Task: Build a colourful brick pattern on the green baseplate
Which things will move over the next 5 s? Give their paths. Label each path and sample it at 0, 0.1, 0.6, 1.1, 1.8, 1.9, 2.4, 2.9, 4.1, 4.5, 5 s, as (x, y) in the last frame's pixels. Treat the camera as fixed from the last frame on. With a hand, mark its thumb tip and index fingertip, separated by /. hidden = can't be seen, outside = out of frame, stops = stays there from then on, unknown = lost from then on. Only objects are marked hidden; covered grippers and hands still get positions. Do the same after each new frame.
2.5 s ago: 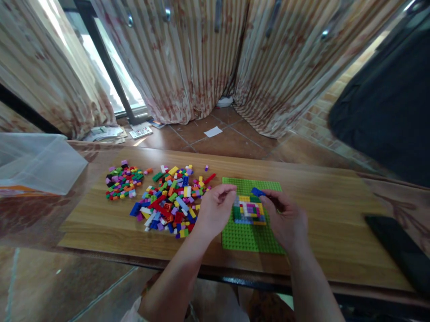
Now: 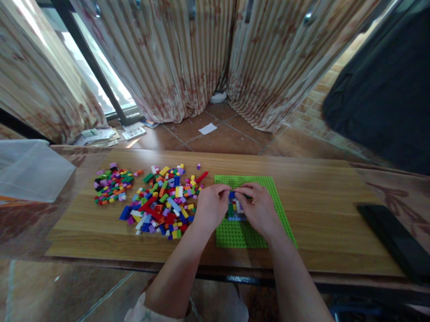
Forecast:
blue rectangular brick: (177, 181) (177, 181) (177, 181) (177, 181) (177, 178) (178, 174) (234, 190) (250, 187) (259, 187) (224, 196) (195, 207)
left hand: (227, 191)/(233, 190) (226, 191)/(233, 190) (227, 191)/(233, 193) (209, 182)/(216, 179) (178, 179)/(178, 176) (182, 175)/(183, 169) (232, 193)/(236, 185) (231, 191)/(236, 183) (209, 186)/(216, 180) (166, 195)/(179, 186) (126, 179)/(128, 172)
right hand: (237, 193)/(232, 192) (237, 193)/(232, 192) (237, 191)/(233, 193) (254, 186)/(250, 186) (258, 185)/(254, 185) (263, 184)/(258, 183) (241, 194)/(238, 186) (253, 191)/(249, 186) (259, 192)/(260, 187) (225, 200)/(225, 193) (187, 211)/(189, 204)

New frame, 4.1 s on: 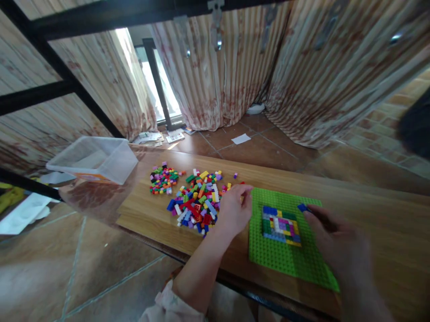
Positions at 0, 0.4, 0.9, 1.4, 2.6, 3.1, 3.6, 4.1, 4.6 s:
blue rectangular brick: (303, 207) (262, 208) (230, 212) hidden hidden (234, 210) stops
small red brick: hidden hidden hidden (207, 220) (289, 209) (281, 213) stops
left hand: (248, 195)/(255, 191) (206, 195)/(218, 190) (180, 176)/(182, 170) (169, 176)/(171, 171) (263, 210)/(271, 199) (267, 215)/(277, 206) (269, 216)/(284, 211) (265, 218)/(283, 213) (258, 203)/(269, 192)
right hand: (304, 213)/(305, 208) (265, 212)/(264, 205) (224, 215)/(226, 208) (204, 224)/(205, 212) (296, 205)/(290, 205) (288, 208)/(282, 210) (286, 207)/(280, 209) (284, 208)/(279, 209) (333, 205)/(324, 203)

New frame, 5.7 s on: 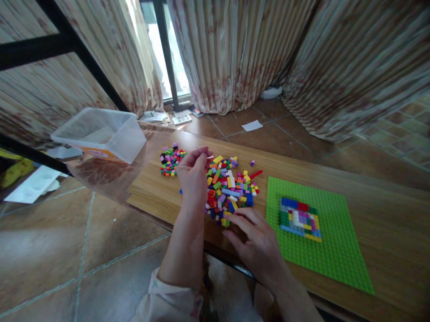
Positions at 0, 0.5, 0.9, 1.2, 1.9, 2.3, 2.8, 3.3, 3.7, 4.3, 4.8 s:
small orange brick: hidden hidden hidden hidden (262, 193) (307, 199) (344, 205) (313, 206) (314, 207) (316, 207) (312, 208)
left hand: (207, 154)/(209, 149) (196, 154)/(196, 148) (194, 154)/(194, 149) (194, 154)/(194, 150) (253, 171)/(255, 167) (305, 200)/(310, 196) (295, 196)/(302, 193) (294, 202)/(306, 200) (306, 212)/(318, 208) (302, 210)/(316, 207) (274, 169)/(278, 167)
right hand: (227, 229)/(224, 219) (235, 215)/(227, 210) (217, 210)/(212, 202) (214, 207)/(212, 202) (267, 198)/(264, 195) (312, 201)/(301, 197) (342, 209)/(334, 204) (317, 208)/(307, 202) (316, 208)/(305, 202) (319, 209)/(310, 200) (363, 206)/(350, 199)

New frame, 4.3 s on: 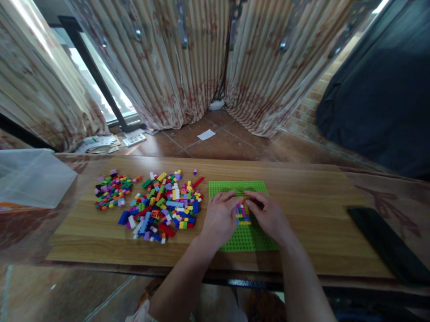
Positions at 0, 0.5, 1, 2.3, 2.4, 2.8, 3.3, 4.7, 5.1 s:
long light blue brick: (175, 204) (175, 204) (175, 204) (175, 204) (175, 204) (172, 203) (173, 206) (193, 196) (247, 186)
left hand: (235, 206)/(245, 199) (198, 180)/(203, 176) (134, 175)/(141, 173) (132, 177)/(136, 175) (136, 177)/(138, 175) (141, 177)/(142, 174) (138, 178)/(140, 175) (190, 195)/(193, 198) (188, 200)/(196, 197)
right hand: (247, 200)/(242, 195) (266, 190)/(262, 187) (192, 223)/(188, 221) (182, 218)/(180, 218) (183, 212)/(182, 206) (177, 205)/(174, 201) (182, 209)/(180, 209) (200, 196)/(197, 203) (253, 187)/(255, 185)

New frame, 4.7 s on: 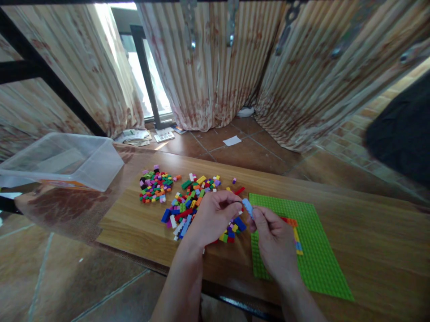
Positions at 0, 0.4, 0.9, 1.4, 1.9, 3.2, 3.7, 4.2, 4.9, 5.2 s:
long light blue brick: (248, 207) (306, 207) (294, 218) (280, 220) (272, 222) stops
left hand: (245, 206)/(247, 209) (231, 209)/(239, 207) (245, 209)/(252, 208) (272, 221)/(280, 220) (263, 222)/(268, 221) (266, 222)/(265, 225) (263, 217)/(264, 225) (266, 216)/(265, 223) (264, 207)/(264, 223) (243, 192)/(246, 202)
right hand: (254, 209)/(246, 215) (315, 210)/(314, 207) (300, 221)/(298, 216) (290, 222)/(286, 216) (284, 222)/(276, 221) (287, 220)/(282, 225) (286, 220)/(284, 224) (286, 221)/(283, 225) (313, 212)/(310, 215) (300, 211)/(297, 212)

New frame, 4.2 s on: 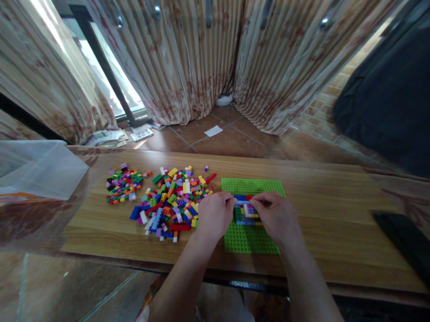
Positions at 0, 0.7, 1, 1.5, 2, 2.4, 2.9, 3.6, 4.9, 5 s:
long yellow brick: hidden hidden hidden hidden hidden (194, 207) (192, 206) (188, 204) (235, 189) (237, 191)
left hand: (234, 198)/(235, 205) (229, 190)/(230, 205) (206, 178)/(211, 187) (134, 168)/(148, 171) (125, 170)/(140, 172) (131, 170)/(144, 171) (139, 169)/(148, 170) (154, 168)/(160, 171) (236, 190)/(237, 195) (235, 189)/(236, 195)
right hand: (253, 200)/(251, 204) (271, 187)/(271, 190) (259, 187)/(258, 189) (207, 212)/(202, 211) (187, 224)/(185, 221) (198, 211)/(193, 203) (191, 210)/(192, 206) (192, 206)/(188, 210) (234, 192)/(233, 190) (237, 192)/(237, 191)

